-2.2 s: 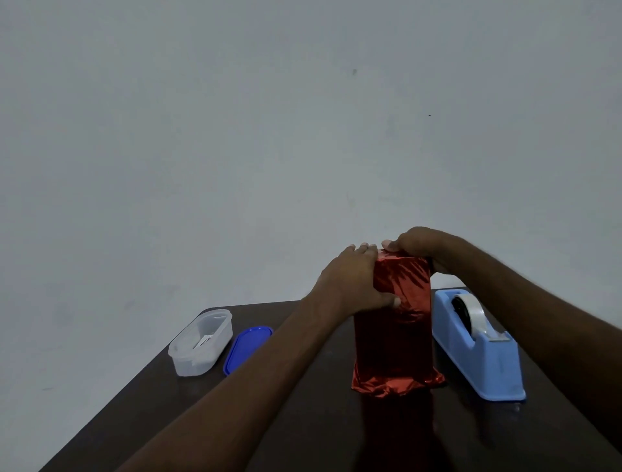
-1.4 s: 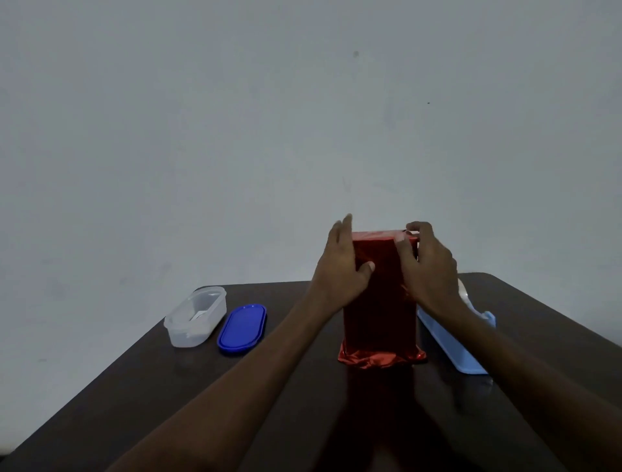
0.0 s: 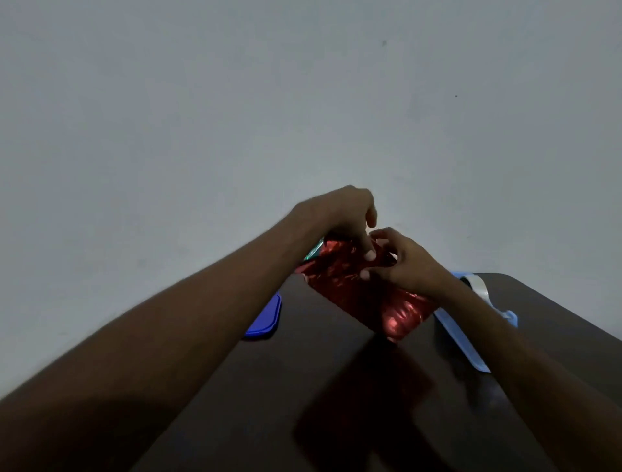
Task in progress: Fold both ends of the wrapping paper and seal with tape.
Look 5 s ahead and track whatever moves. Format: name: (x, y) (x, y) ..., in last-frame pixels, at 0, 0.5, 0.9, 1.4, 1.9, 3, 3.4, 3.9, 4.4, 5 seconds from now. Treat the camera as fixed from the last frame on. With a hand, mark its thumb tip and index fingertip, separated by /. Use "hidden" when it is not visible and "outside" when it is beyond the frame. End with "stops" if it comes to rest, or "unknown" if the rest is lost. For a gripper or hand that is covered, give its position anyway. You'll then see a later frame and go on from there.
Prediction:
left hand: (372, 258)/(371, 224) (407, 231)/(385, 223) (434, 188)/(401, 194) (350, 224)/(360, 211) (335, 210)/(341, 198) (421, 212)/(401, 213) (420, 202)/(403, 207) (336, 204)/(333, 203) (307, 192)/(315, 190) (347, 222)/(346, 223)
right hand: (358, 277)/(368, 235) (381, 262)/(395, 244) (394, 263)/(399, 240) (396, 263)/(394, 242) (393, 260)/(391, 239) (392, 259)/(389, 235) (394, 259)/(389, 234) (396, 259)/(385, 234) stops

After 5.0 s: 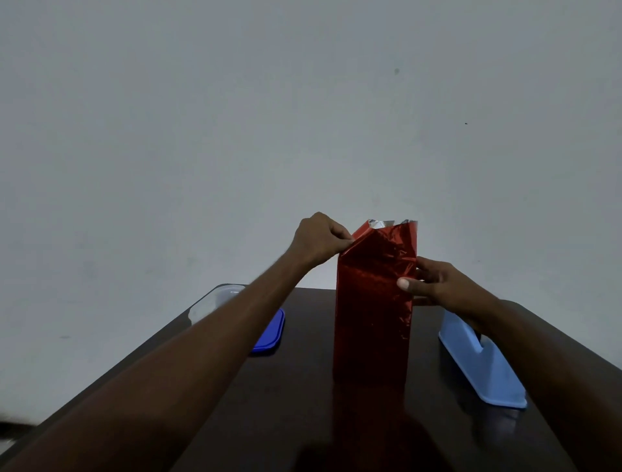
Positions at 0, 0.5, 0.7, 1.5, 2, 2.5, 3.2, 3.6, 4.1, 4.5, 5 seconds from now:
box wrapped in red foil paper: (374, 308) (375, 316) (374, 315) (371, 312) (370, 313) (374, 313) (395, 315) stops
strip of clear tape: hidden hidden hidden hidden hidden hidden hidden hidden hidden (505, 342) (505, 355)
left hand: (353, 243)/(353, 244) (355, 245)/(355, 247) (357, 237)/(351, 250) (367, 249)/(364, 245) (373, 256)/(369, 253) (372, 257)/(371, 249) (396, 259)/(392, 251) stops
right hand: (397, 280)/(390, 260) (368, 249)/(362, 236) (379, 259)/(375, 257) (375, 284)/(376, 262) (379, 284)/(378, 265) (414, 271)/(408, 259) (519, 336)/(532, 333) (515, 330)/(514, 328) (507, 322)/(516, 325) (513, 347)/(511, 362) (510, 363)/(508, 370)

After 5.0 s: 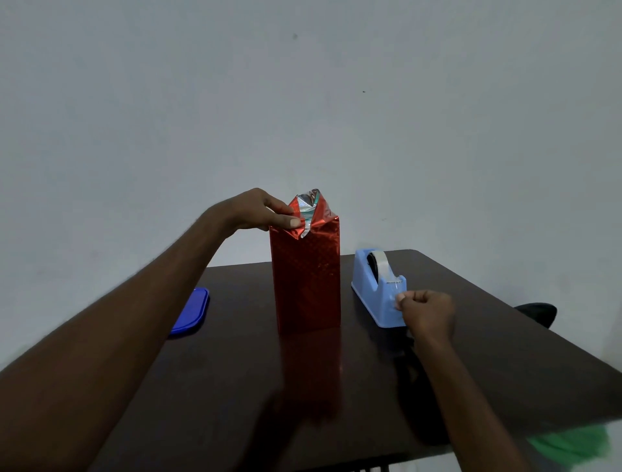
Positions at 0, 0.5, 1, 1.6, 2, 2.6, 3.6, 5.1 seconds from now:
box wrapped in red foil paper: (307, 270) (307, 271) (308, 270) (310, 271) (308, 272) (309, 272) (308, 272) (282, 268)
strip of clear tape: (397, 291) (395, 300) (392, 309) (316, 178) (295, 204) hidden hidden hidden
left hand: (299, 220)/(300, 213) (300, 221)/(301, 212) (300, 221)/(300, 214) (302, 224)/(301, 217) (300, 223)/(296, 214) (299, 224)/(298, 215) (301, 224)/(300, 217) (285, 228)/(282, 200)
right hand: (400, 297)/(399, 302) (400, 302)/(397, 308) (395, 310)/(393, 315) (320, 184)/(326, 195) (292, 204)/(311, 203) (313, 205)/(317, 190) (295, 218)/(309, 226) (304, 235)/(301, 217)

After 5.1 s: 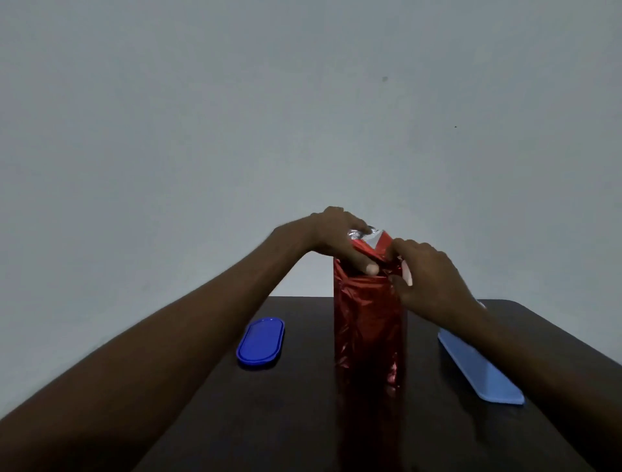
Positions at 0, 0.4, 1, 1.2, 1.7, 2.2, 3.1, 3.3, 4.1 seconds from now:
box wrapped in red foil paper: (369, 313) (380, 310) stops
left hand: (379, 273)/(370, 240) (363, 240)/(359, 231) (320, 222)/(325, 222) (341, 252)/(342, 252) (352, 249)/(349, 254) (369, 246)/(349, 261) (361, 253)/(359, 248) (365, 252)/(365, 250) (372, 255)/(368, 252)
right hand: (394, 279)/(391, 260) (409, 267)/(405, 261) (411, 234)/(406, 261) (403, 246)/(418, 265) (381, 226)/(390, 249) (376, 249)/(382, 261) (396, 252)/(380, 258) (402, 250)/(385, 247) (401, 256)/(381, 256)

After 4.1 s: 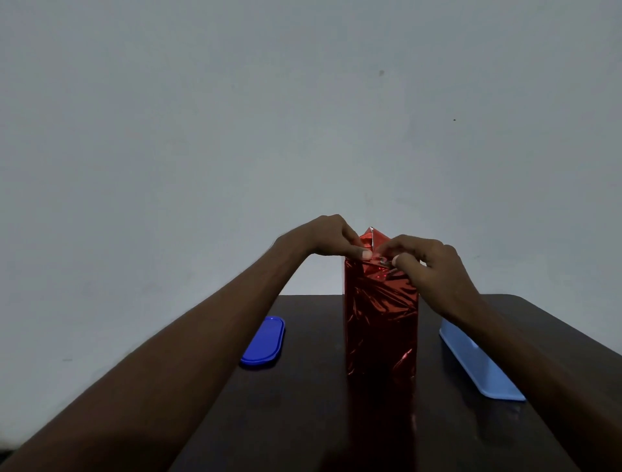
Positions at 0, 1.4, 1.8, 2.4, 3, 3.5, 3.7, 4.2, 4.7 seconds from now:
box wrapped in red foil paper: (381, 308) (387, 311) (397, 309) stops
strip of clear tape: hidden hidden hidden hidden (506, 342) (504, 366) (498, 354) (425, 237) (393, 248)
left hand: (370, 253)/(366, 250) (379, 259)/(377, 249) (389, 257)/(385, 247) stops
right hand: (399, 253)/(379, 254) (507, 320)/(511, 318) (484, 317)/(484, 298) (505, 334)/(510, 337) (503, 339)/(507, 355) (506, 367)/(509, 373) (501, 355)/(502, 363) (431, 243)/(438, 251) (401, 248)/(408, 245)

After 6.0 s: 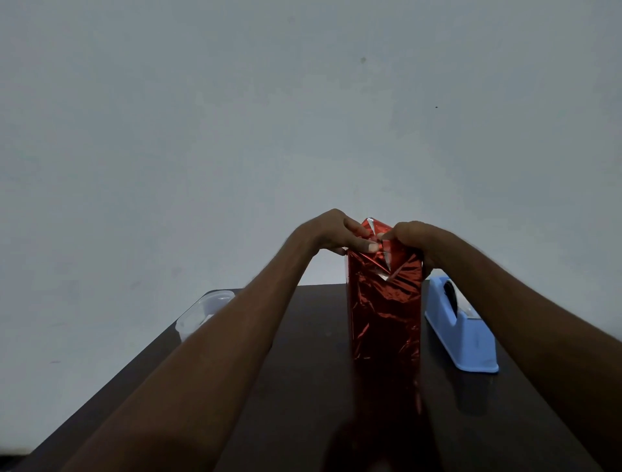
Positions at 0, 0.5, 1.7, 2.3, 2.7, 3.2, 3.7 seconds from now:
left hand: (375, 247)/(372, 236) (362, 216)/(358, 235) (353, 240)/(334, 209) (391, 242)/(381, 229) (375, 218)/(370, 216) (373, 218)/(367, 216) (372, 214)/(367, 212)
right hand: (379, 241)/(391, 255) (410, 209)/(385, 212) (433, 238)/(394, 242) (389, 233)/(393, 245) (398, 234)/(394, 236) (398, 223)/(401, 236) (378, 231)/(385, 228)

